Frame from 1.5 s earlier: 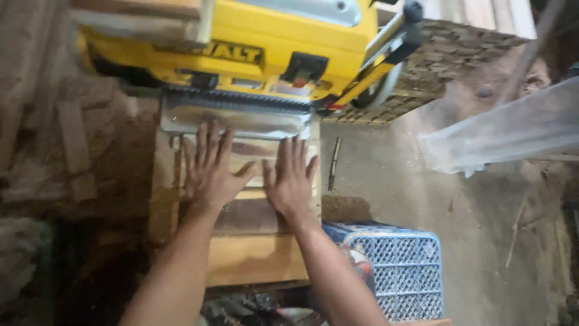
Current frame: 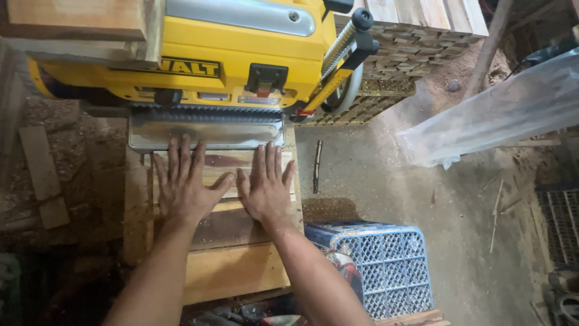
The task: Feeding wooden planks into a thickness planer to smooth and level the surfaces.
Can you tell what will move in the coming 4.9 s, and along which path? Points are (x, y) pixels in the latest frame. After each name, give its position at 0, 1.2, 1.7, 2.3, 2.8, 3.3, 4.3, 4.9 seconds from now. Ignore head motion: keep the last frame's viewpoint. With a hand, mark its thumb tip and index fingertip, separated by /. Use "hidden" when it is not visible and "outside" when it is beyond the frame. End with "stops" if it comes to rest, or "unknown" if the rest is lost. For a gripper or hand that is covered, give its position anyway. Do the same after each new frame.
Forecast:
left hand: (230, 174)/(202, 141) (230, 173)/(202, 140) (231, 174)/(202, 140) (231, 176)/(203, 140) (231, 174)/(202, 140) (230, 174)/(198, 140) (358, 295)/(349, 277) outside
right hand: (239, 171)/(259, 147) (237, 170)/(259, 146) (238, 170)/(259, 146) (238, 169)/(258, 146) (238, 170)/(259, 146) (238, 170)/(256, 144) outside outside

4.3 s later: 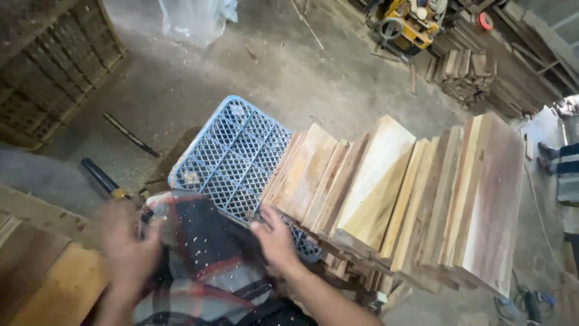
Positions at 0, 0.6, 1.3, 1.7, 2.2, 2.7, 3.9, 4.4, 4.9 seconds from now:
pale plank with yellow-orange patches: (305, 172) (322, 166) (298, 166) (228, 169) outside outside outside outside outside
left hand: (159, 219)/(146, 215) (302, 209)/(288, 193) (282, 181)/(283, 183) (224, 196)/(225, 190) (34, 305)/(20, 301) outside outside outside outside
right hand: (251, 225)/(258, 203) (289, 227)/(288, 221) (329, 208)/(309, 197) (257, 202)/(250, 185) (82, 273)/(71, 247) (26, 317)/outside outside outside outside

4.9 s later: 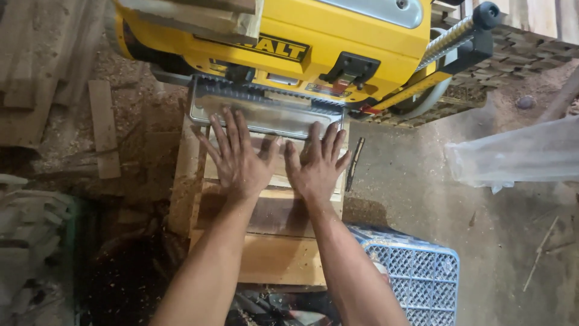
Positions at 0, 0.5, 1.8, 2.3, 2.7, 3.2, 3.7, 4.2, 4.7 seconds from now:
left hand: (279, 137)/(239, 112) (274, 136)/(240, 112) (278, 136)/(239, 112) (278, 137)/(240, 112) (280, 137)/(239, 113) (279, 137)/(239, 111) (279, 136)/(239, 112) (272, 140)/(246, 124) unknown
right hand: (289, 144)/(323, 121) (290, 143)/(324, 122) (288, 144)/(319, 123) (289, 143)/(319, 123) (289, 143)/(320, 123) (289, 143)/(319, 123) (289, 143)/(318, 123) (293, 192)/(309, 164) outside

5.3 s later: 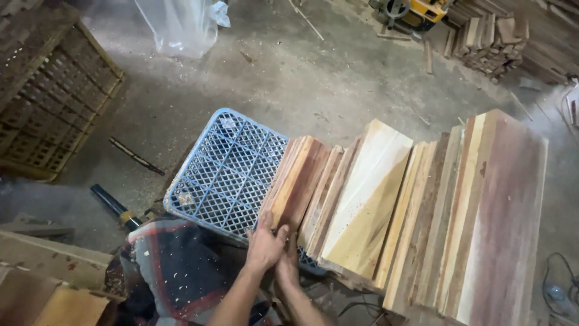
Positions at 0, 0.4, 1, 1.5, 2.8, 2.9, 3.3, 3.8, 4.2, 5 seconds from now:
orange plank with dark red stripe: (300, 183) (314, 184) (254, 176) (1, 275) outside outside outside outside outside outside
left hand: (286, 227)/(267, 210) (301, 229)/(294, 221) (244, 200)/(253, 194) (73, 303)/(69, 277) outside outside outside outside outside outside
right hand: (282, 237)/(290, 227) (272, 245)/(295, 231) (279, 217)/(284, 199) (116, 272)/(108, 249) outside outside outside outside outside outside

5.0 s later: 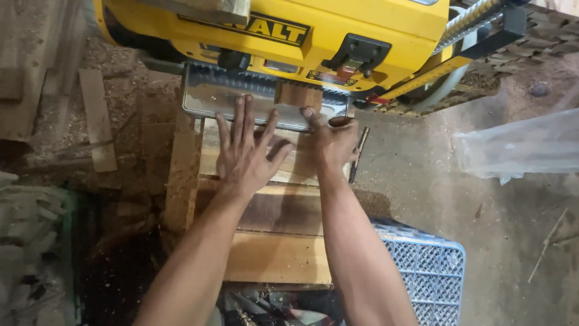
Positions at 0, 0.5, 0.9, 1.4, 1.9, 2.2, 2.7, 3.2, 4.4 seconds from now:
right hand: (306, 112)/(332, 123) (304, 92)/(325, 113) (300, 150)/(326, 124) (298, 150)/(326, 123) (299, 149)/(325, 123) (298, 149)/(326, 123) (298, 148)/(326, 123) (299, 148)/(327, 121) outside

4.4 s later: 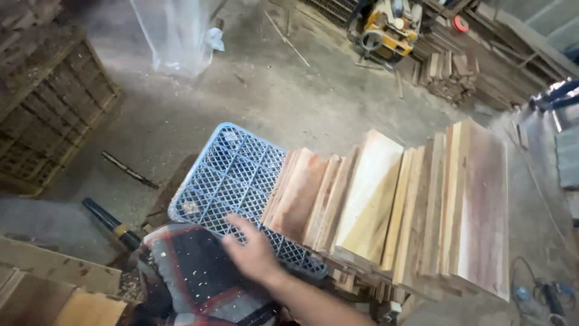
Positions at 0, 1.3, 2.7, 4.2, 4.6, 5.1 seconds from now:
tan plank with reddish patches: (300, 193) (307, 188) outside outside outside outside
right hand: (225, 238)/(225, 219) (297, 240)/(292, 231) (90, 298)/(81, 270) outside outside outside

